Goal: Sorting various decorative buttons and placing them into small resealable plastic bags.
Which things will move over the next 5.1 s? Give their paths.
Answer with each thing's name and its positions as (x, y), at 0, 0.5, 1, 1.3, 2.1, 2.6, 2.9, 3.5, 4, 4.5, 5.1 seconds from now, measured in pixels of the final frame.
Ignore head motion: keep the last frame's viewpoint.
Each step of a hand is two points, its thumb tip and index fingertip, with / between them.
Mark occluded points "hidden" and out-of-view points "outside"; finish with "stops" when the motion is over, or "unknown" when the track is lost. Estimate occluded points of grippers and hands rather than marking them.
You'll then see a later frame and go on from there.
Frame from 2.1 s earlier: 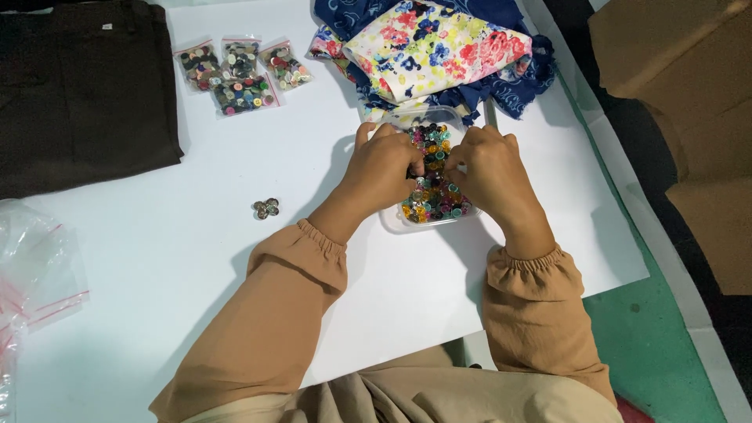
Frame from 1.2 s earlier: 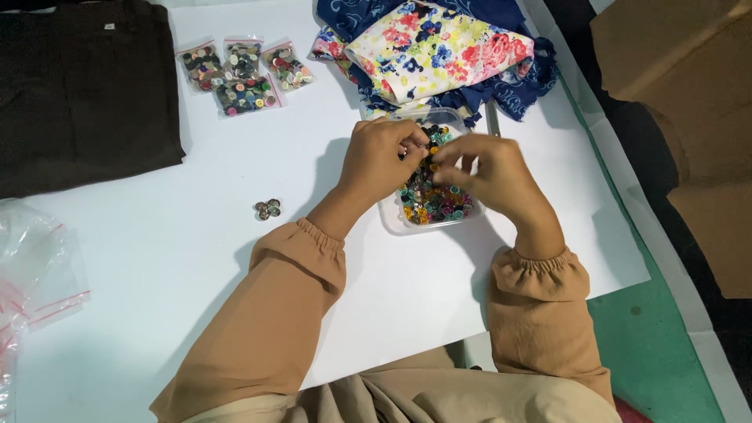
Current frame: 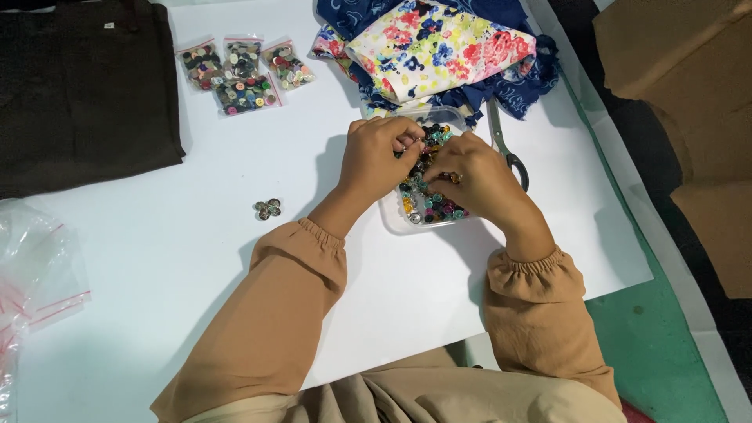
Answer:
left hand: (419, 145)/(421, 142) (419, 153)/(422, 147) (394, 177)/(398, 169) (293, 219)/(298, 212) (258, 230)/(258, 214) (287, 224)/(292, 212) (381, 204)/(389, 193) (411, 172)/(412, 146) (409, 155)/(417, 146) (401, 149)/(416, 135) (404, 164)/(408, 162)
right hand: (432, 188)/(425, 176) (423, 200)/(417, 184) (424, 198)/(418, 189) (404, 165)/(402, 164) (282, 216)/(272, 213) (383, 135)/(379, 122) (441, 135)/(433, 123) (425, 170)/(419, 152) (448, 150)/(429, 129) (440, 149)/(428, 137) (429, 135)/(420, 124)

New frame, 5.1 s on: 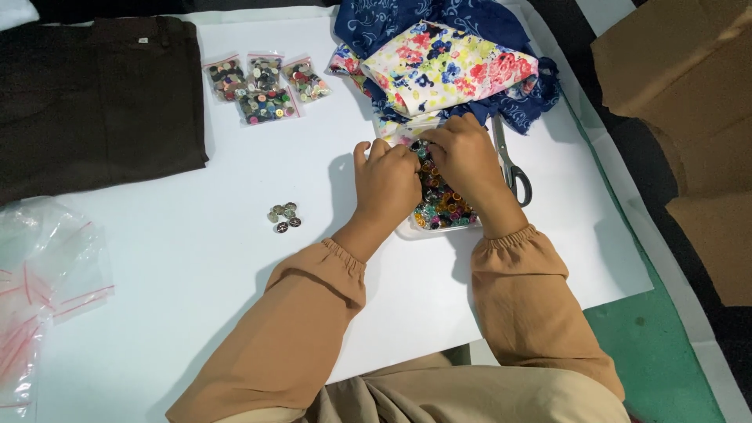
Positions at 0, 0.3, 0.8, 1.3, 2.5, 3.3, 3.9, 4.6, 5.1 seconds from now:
small clear resealable bag: hidden hidden hidden hidden hidden hidden hidden (11, 283) (163, 207)
left hand: (410, 174)/(414, 172) (411, 173)/(413, 172) (411, 172)/(413, 173) (415, 165)/(415, 165) (270, 239)/(274, 227) (127, 283)/(121, 264) (16, 315)/outside (0, 304)/outside (176, 206)/(171, 198)
right hand: (434, 146)/(426, 136) (438, 149)/(428, 143) (434, 152)/(428, 143) (438, 145)/(434, 139) (304, 232)/(300, 229) (172, 286)/(159, 287) (18, 281)/outside (20, 257)/outside (184, 189)/(142, 177)

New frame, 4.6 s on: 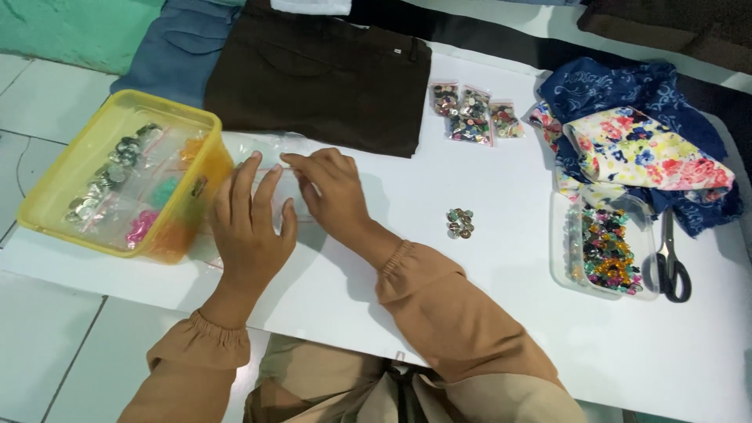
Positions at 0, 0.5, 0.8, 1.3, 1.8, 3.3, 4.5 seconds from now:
small clear resealable bag: (294, 188) (423, 178) (432, 178) (429, 191) (444, 198) (437, 194) (434, 198)
left hand: (288, 200)/(278, 168) (422, 181)/(422, 173) (431, 177)/(432, 176) (418, 190)/(422, 193) (450, 209)/(451, 175) (446, 207)/(440, 174) (451, 212)/(440, 178)
right hand: (301, 173)/(285, 156) (448, 171)/(444, 152) (469, 168)/(464, 153) (438, 188)/(435, 185) (445, 201)/(442, 189) (473, 212)/(465, 203) (466, 225)/(458, 219)

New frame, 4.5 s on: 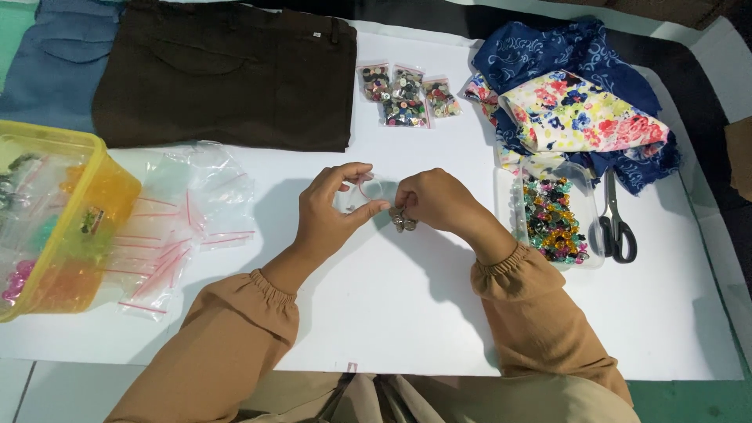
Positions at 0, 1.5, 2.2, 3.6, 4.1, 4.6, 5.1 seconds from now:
small clear resealable bag: (364, 193) (362, 192) (364, 194) (381, 203) (367, 192) stops
left hand: (385, 205)/(367, 170) (386, 202)/(365, 167) (386, 206)/(368, 170) (400, 221)/(382, 176) (381, 201)/(361, 161) stops
right hand: (409, 214)/(401, 208) (398, 180)/(399, 170) (414, 221)/(407, 206) (388, 198)/(386, 183) (404, 239)/(394, 218) (409, 232)/(400, 219) (404, 232)/(395, 225)

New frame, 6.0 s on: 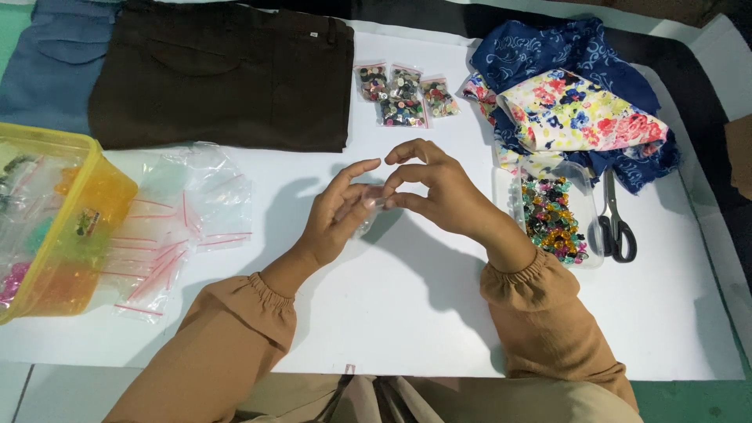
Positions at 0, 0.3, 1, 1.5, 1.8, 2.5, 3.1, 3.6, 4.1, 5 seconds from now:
small clear resealable bag: (369, 206) (379, 203) (220, 302) outside outside outside outside hidden hidden hidden
bunch of silver metal buttons: (364, 224) (380, 223) (216, 316) outside outside outside outside hidden hidden hidden
left hand: (371, 199)/(377, 163) (386, 214)/(388, 172) (217, 285)/(292, 250) outside outside outside (289, 223)/(291, 214) (490, 227)/(493, 220) (536, 212)/(540, 203) (551, 206)/(551, 194)
right hand: (391, 200)/(384, 194) (395, 181)/(395, 174) (241, 257)/(227, 256) outside outside outside (312, 218)/(301, 218) (556, 196)/(546, 183) (559, 206)/(550, 195) (558, 192)/(559, 193)

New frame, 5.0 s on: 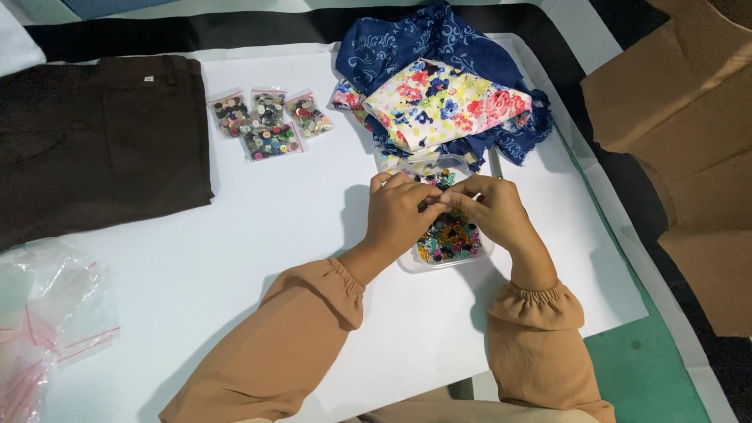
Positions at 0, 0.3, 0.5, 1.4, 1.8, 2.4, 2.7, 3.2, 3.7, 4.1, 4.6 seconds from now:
left hand: (440, 205)/(436, 193) (436, 205)/(437, 196) (434, 205)/(438, 196) (288, 242)/(284, 238) (254, 240)/(258, 235) (249, 234)/(253, 225) (252, 243)/(251, 229) (253, 246)/(258, 227) (407, 245)/(415, 236) (437, 209)/(442, 204) (441, 209)/(444, 204)
right hand: (441, 191)/(443, 191) (456, 205)/(452, 196) (460, 211)/(454, 201) (331, 222)/(322, 217) (268, 238)/(268, 231) (267, 243)/(263, 231) (269, 238)/(260, 228) (283, 243)/(268, 232) (469, 207)/(459, 196) (469, 215)/(468, 208) (466, 217)/(464, 212)

